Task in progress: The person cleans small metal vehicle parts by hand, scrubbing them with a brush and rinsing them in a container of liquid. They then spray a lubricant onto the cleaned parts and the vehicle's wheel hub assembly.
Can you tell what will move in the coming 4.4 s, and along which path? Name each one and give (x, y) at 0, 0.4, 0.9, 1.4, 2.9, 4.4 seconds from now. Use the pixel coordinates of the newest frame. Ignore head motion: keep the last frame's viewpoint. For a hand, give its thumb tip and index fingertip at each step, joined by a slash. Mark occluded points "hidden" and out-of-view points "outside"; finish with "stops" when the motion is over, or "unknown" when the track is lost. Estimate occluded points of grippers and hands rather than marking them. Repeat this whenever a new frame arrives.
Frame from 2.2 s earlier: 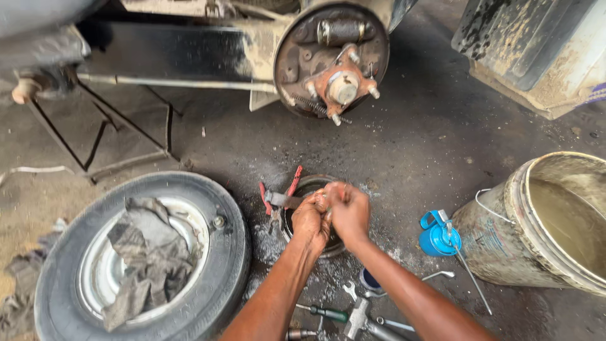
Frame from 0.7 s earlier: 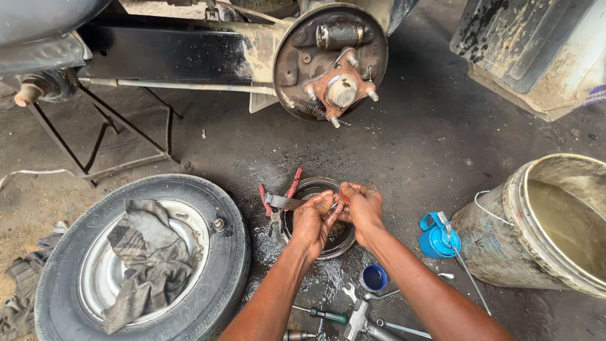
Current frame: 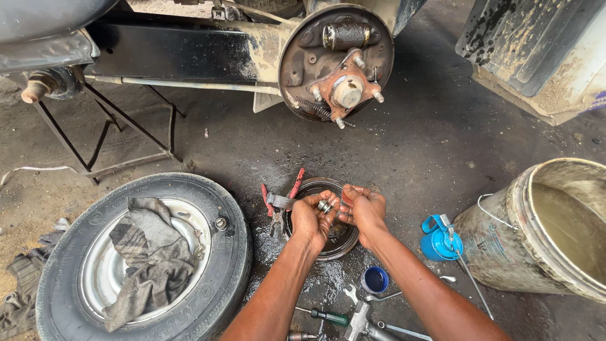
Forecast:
small piece of red sandpaper: (347, 200) (332, 201) hidden hidden hidden hidden
left hand: (318, 196)/(328, 192) (320, 197)/(327, 190) (327, 199)/(331, 195) (324, 204)/(322, 194) (327, 199)/(326, 192) (330, 201)/(329, 195)
right hand: (347, 186)/(345, 191) (334, 189)/(332, 189) (336, 186)/(336, 187) (336, 192)/(335, 204) (334, 193)/(335, 196) (340, 189)/(342, 187)

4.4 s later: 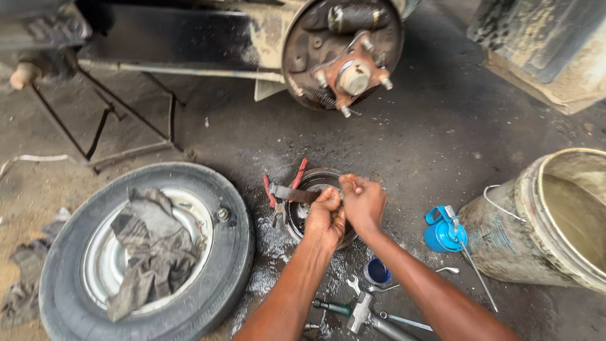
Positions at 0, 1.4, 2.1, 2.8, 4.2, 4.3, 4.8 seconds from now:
right hand: (344, 182)/(346, 180) (334, 187)/(332, 186) (344, 188)/(341, 187) (338, 183)/(338, 183) (344, 180)/(345, 179) (337, 186)/(343, 196) (339, 180)/(341, 181)

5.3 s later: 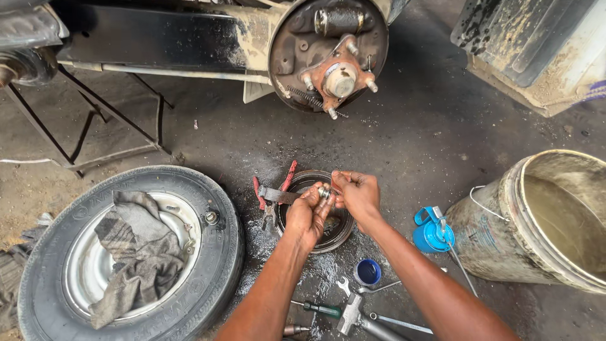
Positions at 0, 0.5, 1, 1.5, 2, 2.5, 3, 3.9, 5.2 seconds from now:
right hand: (336, 173)/(333, 177) (328, 177)/(328, 181) (329, 180)/(331, 179) (329, 181)/(331, 182) (328, 182)/(326, 186) (327, 177)/(325, 179) (328, 179)/(330, 179) (324, 186)/(322, 193) (329, 181)/(327, 184)

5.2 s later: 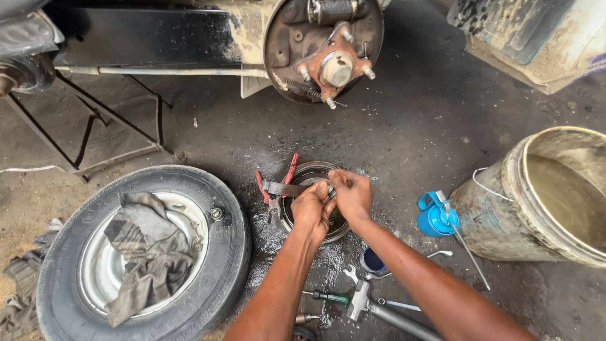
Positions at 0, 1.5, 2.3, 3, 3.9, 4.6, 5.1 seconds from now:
small metal brake piston: (331, 191) (321, 188) (323, 193) (334, 181) (356, 186) (350, 174) (350, 163)
small piece of red sandpaper: hidden hidden (343, 176) (348, 174) (356, 169) (356, 160) (360, 146)
left hand: (320, 186)/(325, 184) (313, 183)/(321, 177) (314, 193)/(319, 186) (322, 173)/(336, 176) (348, 184)/(358, 179) (343, 165)/(355, 165) (351, 154)/(365, 152)
right hand: (333, 174)/(331, 177) (325, 178)/(325, 176) (339, 168)/(340, 169) (347, 179)/(342, 170) (353, 176)/(348, 168) (354, 170)/(349, 163) (357, 154)/(355, 153)

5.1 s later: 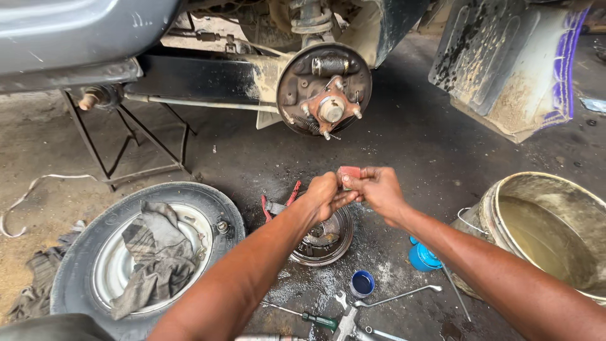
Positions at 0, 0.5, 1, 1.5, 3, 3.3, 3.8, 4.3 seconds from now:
small metal brake piston: (342, 188) (330, 192) (316, 198) hidden (320, 199) (319, 195) (318, 192) (316, 200)
small piece of red sandpaper: (349, 172) (334, 180) (316, 185) (305, 185) (324, 188) (329, 178) (328, 184) (324, 192)
left hand: (343, 180)/(355, 179) (327, 184)/(338, 189) (319, 192)/(330, 194) (305, 197)/(318, 195) (314, 185)/(324, 202) (310, 184)/(323, 197) (306, 181)/(319, 191) (312, 186)/(318, 195)
right hand: (346, 178)/(345, 178) (331, 186)/(329, 180) (315, 191)/(315, 187) (305, 192)/(305, 188) (321, 197)/(320, 192) (325, 185)/(324, 181) (322, 189)/(320, 187) (327, 200)/(321, 194)

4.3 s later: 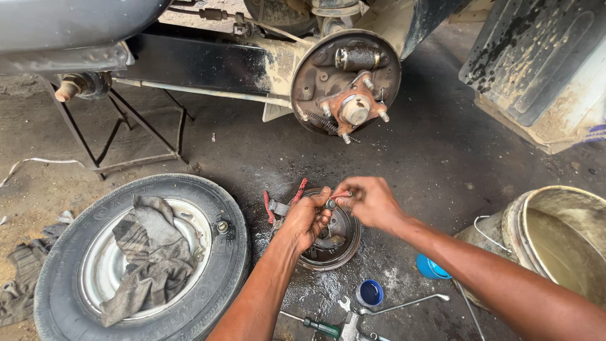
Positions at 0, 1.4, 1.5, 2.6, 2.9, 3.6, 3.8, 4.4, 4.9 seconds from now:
small metal brake piston: (330, 204) (325, 204) (324, 203) (320, 205) (318, 206) (319, 200) (320, 199) (315, 195) (323, 205)
small piece of red sandpaper: (341, 195) (335, 198) (337, 200) (320, 201) (331, 201) (332, 203) (333, 204) (335, 192) (327, 203)
left hand: (327, 188)/(333, 197) (318, 196)/(325, 195) (316, 193)/(326, 193) (320, 200)/(329, 203) (310, 198)/(320, 195) (322, 201)/(330, 204) (314, 191)/(321, 189) (308, 192)/(312, 185) (315, 206)/(320, 195)
right hand: (343, 204)/(337, 197) (342, 203)/(332, 198) (334, 205)/(333, 201) (342, 207)/(322, 204) (329, 211)/(325, 204) (343, 214)/(323, 216) (330, 208)/(326, 208) (332, 198)/(328, 191) (333, 206)/(323, 199)

